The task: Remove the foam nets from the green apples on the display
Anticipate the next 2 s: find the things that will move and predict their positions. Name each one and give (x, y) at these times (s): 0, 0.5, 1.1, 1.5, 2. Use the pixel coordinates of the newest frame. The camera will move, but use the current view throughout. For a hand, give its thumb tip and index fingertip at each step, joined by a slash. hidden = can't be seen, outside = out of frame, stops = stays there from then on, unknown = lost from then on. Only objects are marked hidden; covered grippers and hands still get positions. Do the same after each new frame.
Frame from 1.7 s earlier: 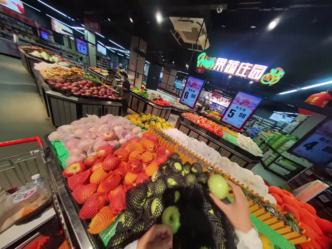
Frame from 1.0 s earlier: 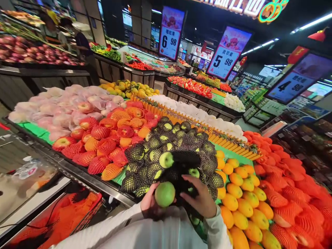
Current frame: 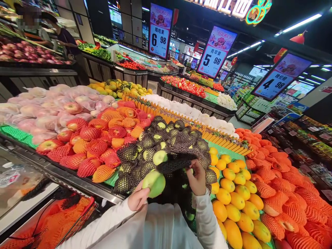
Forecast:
green apple: (154, 184) (155, 186) (151, 186) (144, 178) (140, 160)
black foam net: (175, 165) (172, 176) (171, 181) (168, 186) (169, 177)
left hand: (148, 188)/(159, 175) (154, 199)/(160, 174) (142, 185)/(158, 184) (135, 173)/(151, 172) (136, 155)/(146, 152)
right hand: (187, 167)/(189, 168) (177, 184)/(181, 186) (178, 178)/(169, 174) (173, 188)/(170, 183) (176, 171)/(175, 166)

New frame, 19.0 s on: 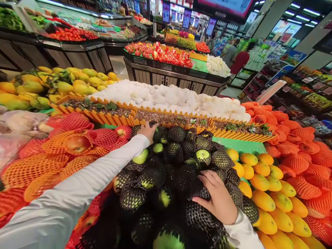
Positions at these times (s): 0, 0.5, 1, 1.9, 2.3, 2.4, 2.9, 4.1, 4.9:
green apple in black net: hidden (176, 136) (160, 136) (169, 147) stops
green apple in black net: hidden hidden (217, 157) (208, 145) (209, 146) (209, 146) (209, 146) hidden hidden
green apple in black net: hidden hidden hidden hidden hidden hidden (159, 137) (155, 144) (155, 144)
green apple in black net: (203, 157) (203, 157) (203, 157) (203, 157) (203, 157) (203, 157) (203, 164) (201, 153) (200, 159)
left hand: (153, 142)/(158, 125) (171, 160)/(183, 148) (158, 142)/(165, 129) (186, 178)/(195, 159) (178, 169)/(190, 150) (181, 171)/(194, 155) (157, 147)/(164, 130) (179, 203)/(203, 195) (125, 155)/(110, 137)
right hand: (193, 196)/(196, 178) (195, 205)/(199, 174) (181, 197)/(175, 175) (204, 149)/(212, 138) (222, 155)/(222, 139) (215, 160)/(216, 146) (200, 168)/(203, 157) (193, 162)/(197, 144) (277, 228)/(259, 210)

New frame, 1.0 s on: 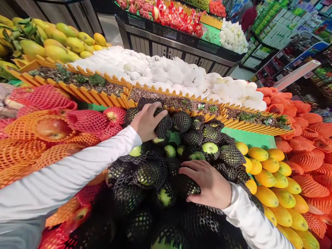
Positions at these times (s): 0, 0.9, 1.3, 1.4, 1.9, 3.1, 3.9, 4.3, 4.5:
green apple in black net: (161, 123) (171, 136) stops
green apple in black net: (232, 156) (222, 140) (223, 141) (223, 141) (223, 141) hidden hidden hidden hidden
green apple in black net: hidden hidden hidden hidden (160, 125) (154, 133) stops
green apple in black net: (210, 149) (210, 149) (210, 149) (210, 149) (210, 159) (210, 147) (208, 154) stops
green apple in black net: hidden hidden hidden hidden hidden hidden (100, 135) (111, 143) (99, 151)
left hand: (159, 131)/(168, 115) (189, 173)/(200, 153) (181, 164)/(197, 143) (184, 166)/(201, 148) (157, 136)/(167, 117) (180, 198)/(207, 192) (116, 146)/(94, 123) (119, 148)/(107, 127) (141, 189)/(125, 160)
right hand: (184, 198)/(177, 172) (214, 143)/(225, 130) (237, 153)/(240, 133) (229, 159)/(232, 142) (209, 166)/(212, 153) (202, 161)/(209, 139) outside/(286, 232) outside/(271, 248) outside/(240, 224)

